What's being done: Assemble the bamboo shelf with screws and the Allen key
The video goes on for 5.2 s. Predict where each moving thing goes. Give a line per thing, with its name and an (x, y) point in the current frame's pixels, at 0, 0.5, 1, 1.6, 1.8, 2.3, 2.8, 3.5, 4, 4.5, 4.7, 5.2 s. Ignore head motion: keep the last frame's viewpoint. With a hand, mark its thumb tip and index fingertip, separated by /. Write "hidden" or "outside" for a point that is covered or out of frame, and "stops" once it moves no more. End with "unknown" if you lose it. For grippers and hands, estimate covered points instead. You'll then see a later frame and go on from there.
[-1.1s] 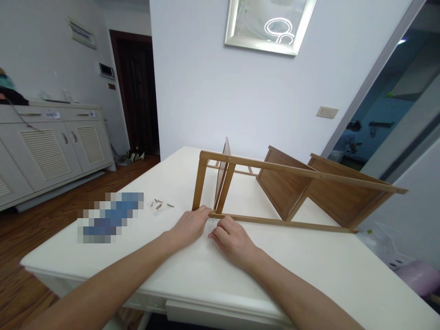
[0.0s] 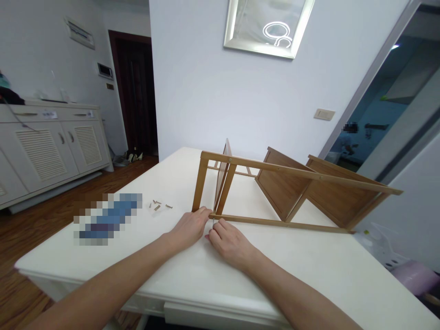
small metal Allen key: (212, 225) (214, 225) (214, 226) (214, 225) (214, 225) (213, 223) (214, 225) (211, 226) (208, 222) (209, 224) (213, 218) (224, 200)
left hand: (204, 220)/(211, 215) (204, 219)/(211, 216) (203, 220)/(211, 216) (205, 219)/(211, 216) (205, 220)/(212, 215) (204, 219)/(211, 214) (206, 219)/(209, 218) (207, 220)/(208, 219) (203, 219)/(205, 218) (203, 218)/(204, 220) (206, 207)/(207, 210) (222, 174)/(221, 163)
right hand: (212, 235)/(215, 242) (220, 230)/(216, 231) (215, 238)/(213, 244) (218, 237)/(213, 241) (217, 238)/(209, 232) (217, 238)/(209, 235) (212, 238)/(216, 240) (213, 236)/(212, 241) (214, 234)/(209, 235) (213, 235)/(210, 240) (212, 237)/(210, 241) (213, 245)/(206, 249)

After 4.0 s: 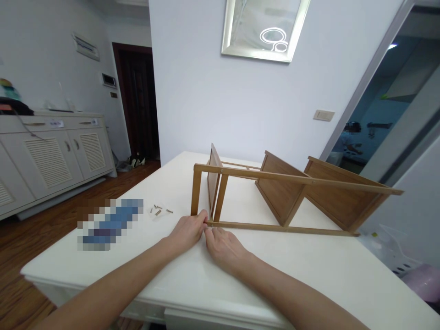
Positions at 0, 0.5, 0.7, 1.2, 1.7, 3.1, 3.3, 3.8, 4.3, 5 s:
small metal Allen key: (207, 226) (209, 228) (212, 223) (221, 204) (237, 173) (225, 175) (223, 175) stops
left hand: (203, 223)/(204, 222) (202, 222)/(204, 224) (205, 212)/(206, 214) (219, 178)/(218, 168) (219, 177)/(222, 168) (214, 177)/(217, 168) (214, 176)/(217, 170) (214, 176)/(218, 170) (207, 169)/(218, 166) (223, 156)/(227, 168)
right hand: (213, 239)/(209, 240) (213, 240)/(209, 244) (212, 241)/(209, 245) (212, 250)/(205, 253) (245, 181)/(236, 163) (237, 176)/(226, 174) (234, 177)/(225, 176) (230, 177)/(221, 178) stops

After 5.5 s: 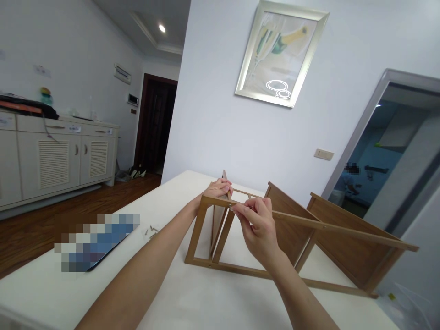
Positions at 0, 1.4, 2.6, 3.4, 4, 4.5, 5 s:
small metal Allen key: (232, 208) (232, 207) (231, 214) (228, 195) (238, 211) (231, 214) (229, 213)
right hand: (241, 210)/(233, 210) (244, 210)/(230, 208) (240, 227)/(233, 232) (230, 194)/(222, 189) (246, 220)/(244, 219) (238, 228)/(235, 233) (237, 222)/(233, 209)

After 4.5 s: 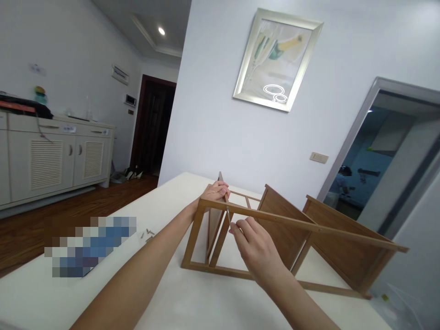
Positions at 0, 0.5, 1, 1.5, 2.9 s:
small metal Allen key: (229, 216) (226, 215) (225, 215) (218, 228) (208, 266)
left hand: (228, 187)/(227, 198) (227, 186)/(226, 198) (225, 185)/(226, 197) (224, 188)/(228, 192) (199, 263)/(193, 257)
right hand: (235, 231)/(232, 236) (234, 224)/(230, 211) (225, 227)/(225, 222) (222, 238)/(219, 245) (212, 272)/(208, 270)

